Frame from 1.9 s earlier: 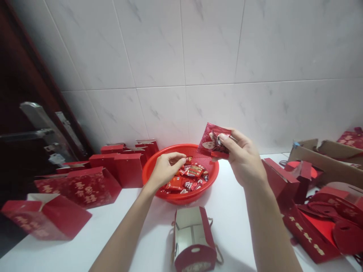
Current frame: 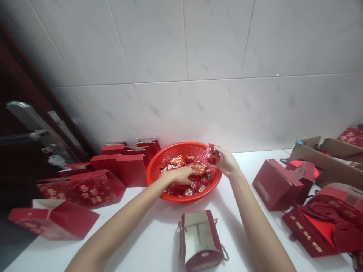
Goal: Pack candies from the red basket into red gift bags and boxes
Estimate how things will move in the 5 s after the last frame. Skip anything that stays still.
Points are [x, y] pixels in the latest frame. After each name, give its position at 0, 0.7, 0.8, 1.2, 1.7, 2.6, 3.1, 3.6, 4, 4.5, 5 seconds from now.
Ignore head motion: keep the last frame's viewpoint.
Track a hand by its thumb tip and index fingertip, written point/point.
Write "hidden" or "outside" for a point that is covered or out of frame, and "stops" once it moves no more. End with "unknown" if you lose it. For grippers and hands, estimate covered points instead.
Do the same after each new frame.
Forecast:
bunch of red candy packets: [213, 153] [206, 158] [205, 158] [200, 162] [200, 159] [208, 151] [210, 150] [207, 151] [208, 153] stops
red candy with white label: hidden hidden hidden [191, 156] [189, 155] [196, 154] [197, 155] [192, 147] [192, 153] [191, 153] [191, 159]
left hand: [189, 185]/[199, 180] [196, 157]/[196, 159] [197, 156]/[198, 156] [194, 157]/[194, 159] [194, 158]/[193, 153] [198, 156]/[198, 155] [195, 154]/[199, 157] [194, 151]/[195, 152] [191, 152]/[194, 152] [189, 150]/[192, 149] [189, 150]/[190, 156]
right hand: [212, 145]/[213, 148] [204, 148]/[207, 152] [202, 148]/[205, 153] [195, 147]/[199, 154] [192, 149]/[194, 151] [199, 149]/[203, 144] [200, 149]/[205, 144] [197, 149]/[200, 144] [196, 156]/[199, 147] [195, 157]/[199, 147] [196, 161]/[199, 151]

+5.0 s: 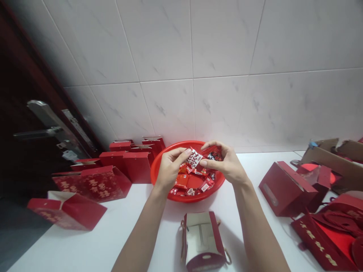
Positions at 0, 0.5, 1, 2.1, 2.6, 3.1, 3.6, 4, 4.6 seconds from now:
red candy with white label: [194, 159] [190, 155] [197, 162] [201, 147] [203, 149] [205, 150] stops
left hand: [193, 150]/[194, 155] [189, 147]/[190, 151] [200, 155]/[200, 156] [187, 155]/[189, 153] [177, 191]/[184, 179] [184, 164]/[189, 158] [191, 192]/[199, 183] [193, 182]/[199, 180] [193, 165]/[198, 162]
right hand: [200, 162]/[203, 150] [207, 142]/[206, 145] [202, 146]/[202, 149] [202, 147]/[206, 146] [201, 151]/[203, 151] [202, 152]/[205, 152] stops

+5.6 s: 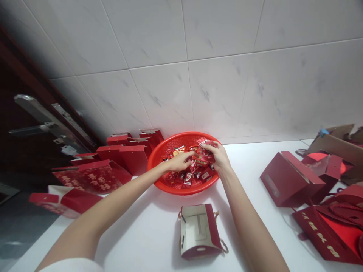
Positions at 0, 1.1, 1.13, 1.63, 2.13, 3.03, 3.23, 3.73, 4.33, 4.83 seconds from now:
red candy with white label: [204, 142] [209, 139] stops
left hand: [191, 162]/[199, 158] [204, 174]/[208, 176] [207, 173]/[210, 175] [185, 161]/[187, 160] [187, 168]/[192, 160] [201, 155]/[200, 149] [203, 149]/[200, 141] [192, 166]/[198, 158] [198, 166]/[202, 159] [196, 162]/[200, 156]
right hand: [201, 145]/[205, 144] [206, 142]/[211, 142] [206, 142]/[211, 142] [208, 141]/[213, 143] [207, 139]/[212, 142] stops

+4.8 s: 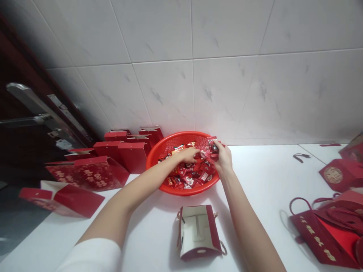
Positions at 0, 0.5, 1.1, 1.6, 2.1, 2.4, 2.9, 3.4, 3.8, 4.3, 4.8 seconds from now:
bunch of red candy packets: [213, 149] [212, 149] [213, 149] [213, 149] [212, 150] [212, 149] [211, 149] [196, 156] [203, 170] [212, 178] [237, 161]
red candy with white label: [212, 141] [212, 141] [212, 141] [212, 141] [212, 142] [212, 141] [210, 141] [194, 149] [202, 162] [213, 169] [245, 152]
left hand: [195, 162]/[199, 156] [196, 155]/[196, 156] [196, 166]/[191, 162] [195, 164]/[190, 162] [197, 154]/[198, 154] [200, 178]/[205, 176] [196, 174]/[198, 172] [185, 158]/[182, 155] [191, 168]/[190, 161] [195, 168]/[197, 162] unknown
right hand: [212, 139]/[215, 142] [211, 138]/[214, 142] [212, 139]/[215, 142] [215, 136]/[214, 141] [209, 144]/[213, 141] [209, 144]/[214, 140] [206, 143]/[211, 140] [192, 152]/[196, 145] [202, 163]/[202, 155] [200, 175]/[202, 164] [232, 155]/[234, 152]

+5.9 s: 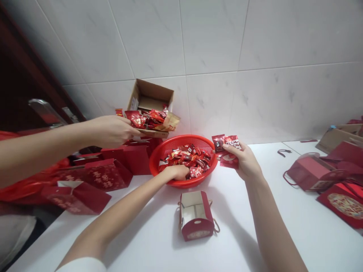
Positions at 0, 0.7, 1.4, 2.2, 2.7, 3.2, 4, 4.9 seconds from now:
bunch of red candy packets: [226, 150] [223, 151] [218, 153] [219, 152] [219, 151] [218, 152] [217, 153] [208, 158]
red candy with white label: [232, 143] [229, 144] [222, 147] [222, 146] [224, 145] [222, 146] [221, 146] [211, 152]
left hand: [184, 179]/[186, 181] [185, 167]/[180, 171] [171, 156]/[169, 144] [194, 170]/[203, 168] [175, 161]/[181, 163] [178, 168]/[189, 168] [167, 163]/[171, 166] [187, 160]/[184, 147]
right hand: [221, 145]/[224, 144] [217, 146]/[222, 145] [211, 148]/[214, 148] [213, 148]/[217, 147] [214, 147]/[218, 147] [211, 148]/[215, 147] [211, 149]/[214, 147] [201, 154]/[204, 151]

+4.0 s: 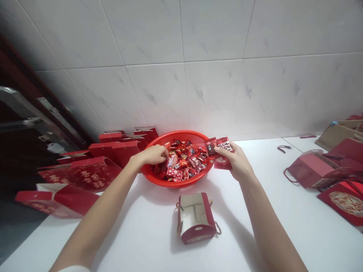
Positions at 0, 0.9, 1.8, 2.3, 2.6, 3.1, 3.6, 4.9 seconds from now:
bunch of red candy packets: [220, 151] [210, 157] [206, 160] [205, 160] [197, 171] [195, 216] [196, 227] [197, 224]
red candy with white label: [224, 144] [213, 150] [209, 152] [209, 153] [201, 162] [199, 207] hidden hidden
small red gift box with cord handles: [197, 218] [197, 218] [197, 218] [197, 218] [198, 217] [195, 228] [193, 230] [195, 222]
left hand: [164, 162]/[168, 164] [185, 159]/[182, 144] [173, 162]/[180, 161] [187, 202]/[182, 212] [185, 208]/[179, 214] [171, 218]/[185, 213] [174, 218]/[189, 213] [176, 209]/[192, 193]
right hand: [213, 147]/[215, 145] [202, 152]/[204, 149] [198, 156]/[201, 152] [198, 158]/[200, 151] [192, 176]/[190, 164] [201, 222]/[190, 219] [204, 229]/[192, 220] [212, 228]/[211, 237]

